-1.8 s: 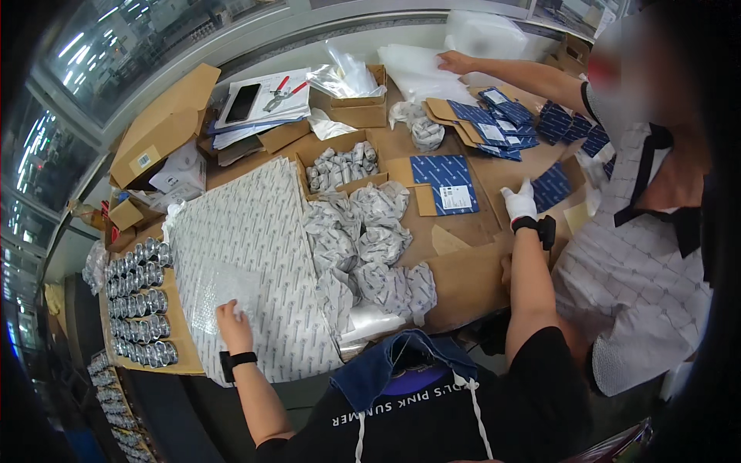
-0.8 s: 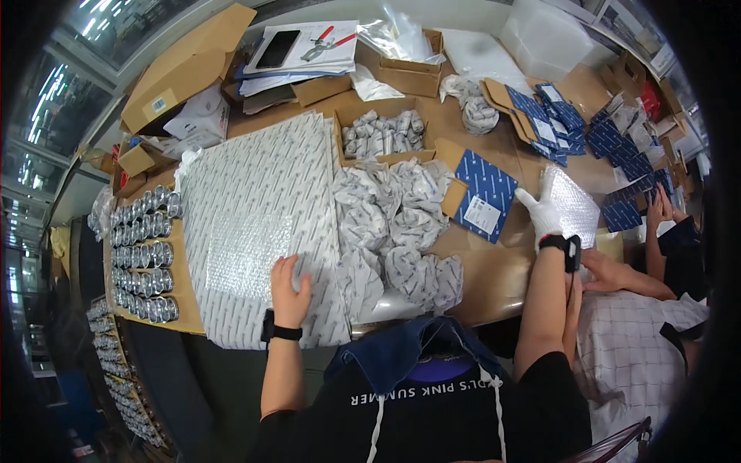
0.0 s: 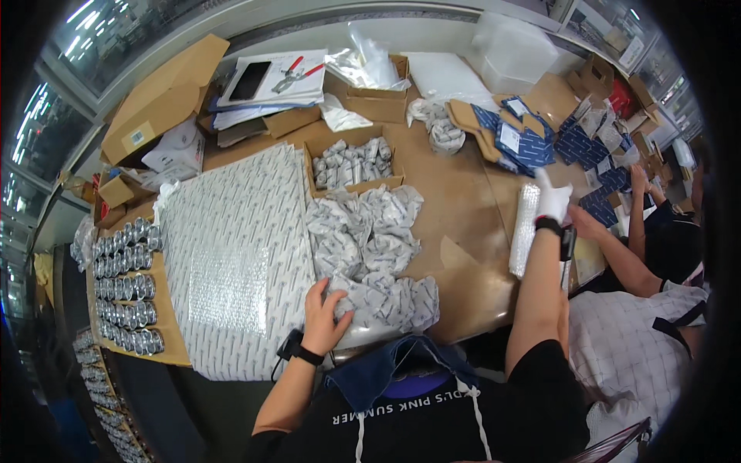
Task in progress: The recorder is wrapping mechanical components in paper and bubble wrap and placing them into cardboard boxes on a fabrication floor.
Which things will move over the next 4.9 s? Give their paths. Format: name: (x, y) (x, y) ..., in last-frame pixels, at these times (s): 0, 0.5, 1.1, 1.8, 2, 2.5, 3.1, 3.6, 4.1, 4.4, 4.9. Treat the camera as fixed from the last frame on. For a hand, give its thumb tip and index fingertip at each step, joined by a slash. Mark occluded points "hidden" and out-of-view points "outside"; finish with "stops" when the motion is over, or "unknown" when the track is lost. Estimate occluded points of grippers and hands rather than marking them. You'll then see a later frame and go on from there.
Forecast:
clear bubble wrap bag: (228, 287) (228, 287) (228, 287) (228, 287) (228, 287) (228, 287) (245, 282) (256, 277) (260, 276) (262, 265) (262, 291)
blue carton with brown flaps: hidden (526, 172) (526, 172) (526, 172) (526, 172) (526, 172) (526, 172) (526, 172) (526, 172) (521, 161) (516, 215)
paper-wrapped component: (446, 135) (453, 114) (522, 181) (560, 183) (564, 198) stops
left hand: (349, 315)/(344, 295) (359, 305)/(352, 286) (354, 304)/(347, 284) (356, 309)/(348, 290) (356, 310)/(348, 290) (312, 339)/(287, 315) (280, 302)/(274, 300) (276, 297)/(271, 300) (279, 299)/(271, 290) (263, 301)/(259, 294) (362, 271)/(348, 228)
right hand: (540, 171)/(567, 182) (440, 129)/(460, 110) (521, 198)/(529, 173) (549, 191)/(576, 170) (530, 174)/(553, 159) (477, 259)/(481, 241) (476, 279)/(480, 260) (422, 287)/(421, 263) (523, 193)/(517, 196) (523, 176)/(524, 181) (551, 246)/(557, 231)

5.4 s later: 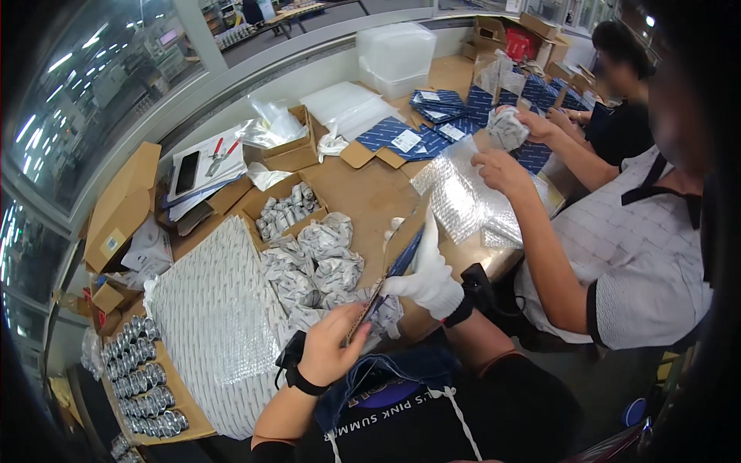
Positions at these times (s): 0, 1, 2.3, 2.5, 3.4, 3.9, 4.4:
clear bubble wrap bag: (245, 347) (245, 347) (238, 346) (234, 349) stops
blue carton with brown flaps: (396, 260) (394, 219) (387, 185) stops
small paper-wrapped pin: hidden hidden hidden hidden (287, 191) (301, 233) hidden
left hand: (364, 328)/(356, 307) (338, 326)/(306, 285) (269, 355)/(263, 352) (275, 352)/(262, 342) (324, 335)/(302, 309) (323, 335)/(301, 309) (318, 333)/(297, 307)
right hand: (381, 285)/(421, 211) (413, 216)/(426, 202) (360, 279)/(359, 257) (364, 256)/(366, 232) (283, 198)/(291, 185) (299, 237)/(297, 227) (312, 284)/(295, 269)

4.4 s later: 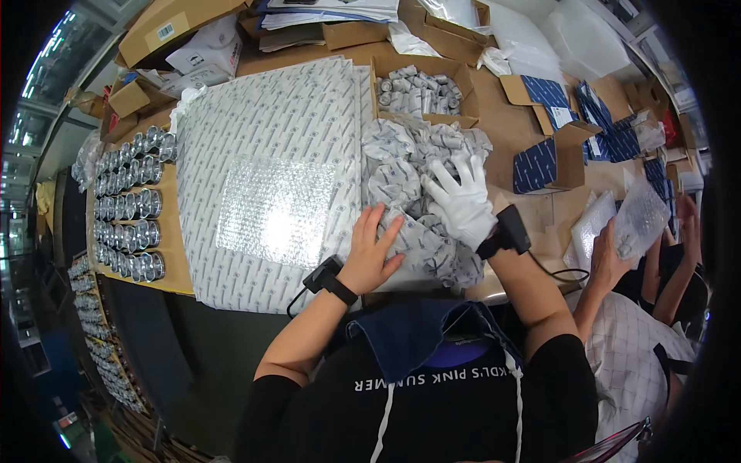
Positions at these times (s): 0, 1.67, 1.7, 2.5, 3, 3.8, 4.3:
small paper-wrapped pin: hidden hidden hidden (438, 95) (389, 106) hidden hidden
small paper-wrapped pin: hidden hidden hidden hidden hidden (428, 93) (386, 175)
left hand: (399, 258)/(400, 220) (408, 263)/(415, 224) (415, 263)/(422, 223) (404, 246)/(393, 213) (369, 216)/(358, 192) (391, 175)/(385, 142) (379, 187)/(373, 166)
right hand: (435, 206)/(429, 180) (438, 247)/(435, 224) (445, 247)/(441, 225) (441, 92)/(447, 92) (398, 122)/(390, 108) (417, 110)/(426, 93) (397, 201)/(390, 185)

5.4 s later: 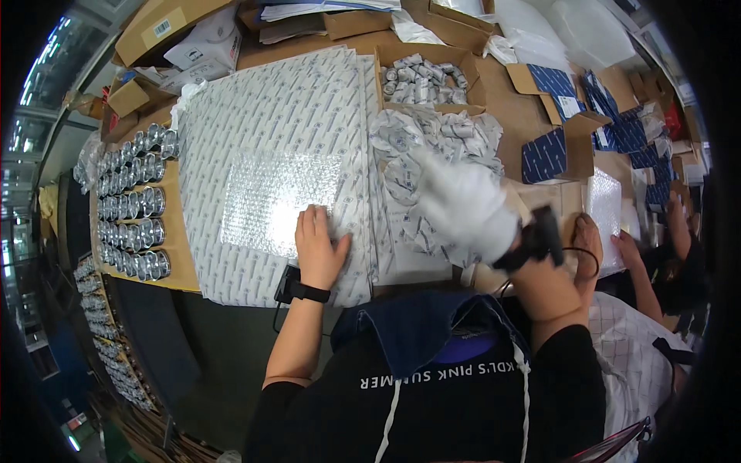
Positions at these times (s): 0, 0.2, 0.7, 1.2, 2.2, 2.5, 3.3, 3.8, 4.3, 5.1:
clear bubble wrap bag: (280, 203) (286, 203) (293, 226) (365, 250) (341, 233) (330, 228) (534, 210) (527, 236) (513, 216) (505, 197)
paper-wrapped component: (503, 241) (503, 241) (503, 241) (503, 241) (511, 238) (514, 243) (520, 294) (527, 257) (507, 260) (506, 254)
left hand: (342, 233)/(323, 207) (340, 239)/(329, 217) (327, 245)/(324, 242) (385, 285)/(381, 281) (334, 267)/(347, 249) (317, 265)/(327, 244) (540, 268)/(554, 255) (543, 272)/(554, 258) (522, 264)/(528, 242) (496, 253)/(520, 232)
right hand: (433, 198)/(427, 167) (425, 247)/(431, 213) (445, 266)/(467, 223) (408, 308)/(402, 279) (476, 256)/(492, 227) (485, 260)/(504, 229) (555, 306)/(557, 284) (569, 277)/(566, 255) (551, 270)/(550, 253) (539, 259)/(541, 252)

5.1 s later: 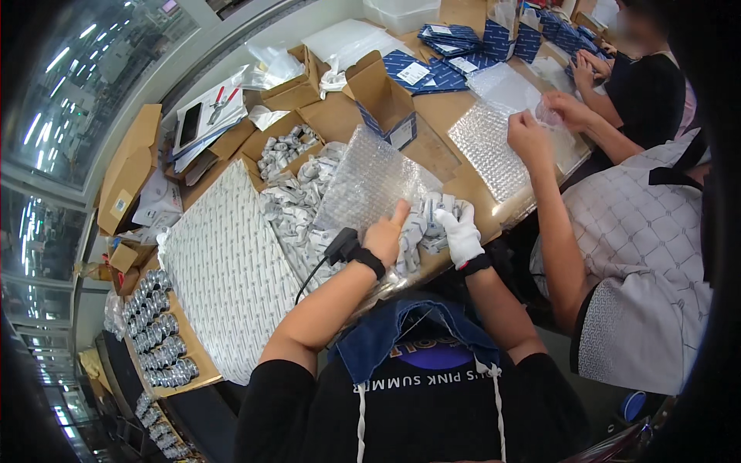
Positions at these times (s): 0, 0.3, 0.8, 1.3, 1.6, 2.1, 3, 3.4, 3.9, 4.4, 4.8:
clear bubble wrap bag: (373, 185) (366, 187) (371, 163) (382, 151) (364, 145) (369, 181) (404, 191) (411, 212) (416, 220) hidden hidden
blue carton with brown flaps: (386, 108) (386, 108) (386, 108) (386, 108) (386, 108) (386, 108) (386, 108) (386, 108) (386, 108) (386, 108) (331, 103)
paper-wrapped component: (426, 228) (415, 232) (429, 217) (428, 197) (434, 209) (422, 216) (431, 195) hidden hidden hidden hidden
left hand: (397, 234)/(405, 201) (380, 222)/(389, 198) (413, 238)/(434, 204) (434, 231)/(465, 189) (401, 218)/(426, 177) (405, 236)/(426, 184) (427, 246)/(429, 236) (464, 270)/(471, 263) (463, 321)/(474, 314) (225, 222)/(218, 195) (297, 102)/(282, 106)
right hand: (439, 211)/(449, 203) (424, 219)/(443, 204) (451, 193)/(432, 190) (447, 193)/(432, 184) (461, 181)/(442, 169) (415, 218)/(434, 193) (462, 176)/(438, 169) unknown

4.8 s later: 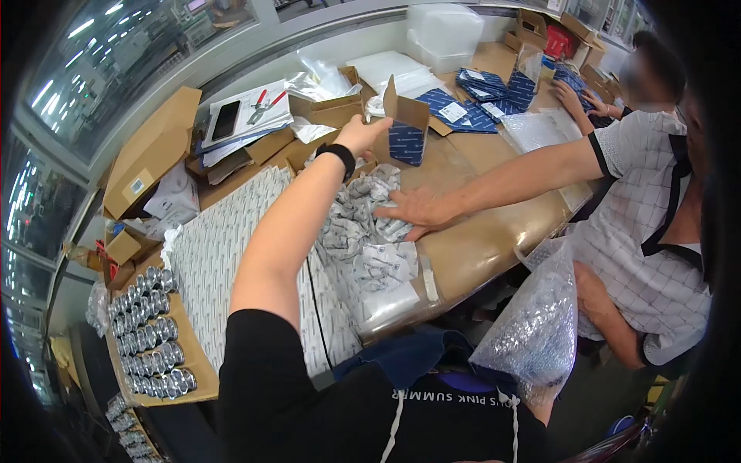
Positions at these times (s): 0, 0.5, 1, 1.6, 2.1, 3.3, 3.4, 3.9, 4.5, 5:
clear bubble wrap bag: hidden hidden hidden (510, 231) (488, 215) (471, 221) (472, 224) (494, 235) (488, 239) (486, 238)
blue carton with brown flaps: (405, 130) (423, 126) (473, 220) (463, 229) (457, 226) (457, 221) (458, 223) (476, 236) (466, 239) (468, 243)
paper-wrapped component: hidden hidden hidden (500, 223) (475, 215) hidden hidden hidden hidden hidden
left hand: (393, 122)/(362, 121) (398, 120)/(398, 124) (465, 211)/(462, 205) (458, 224)/(453, 213) (448, 211)/(443, 207) (450, 243)/(440, 198) (451, 253)/(442, 197) (474, 263)/(466, 206) (469, 264)/(464, 214) (466, 269)/(457, 217)

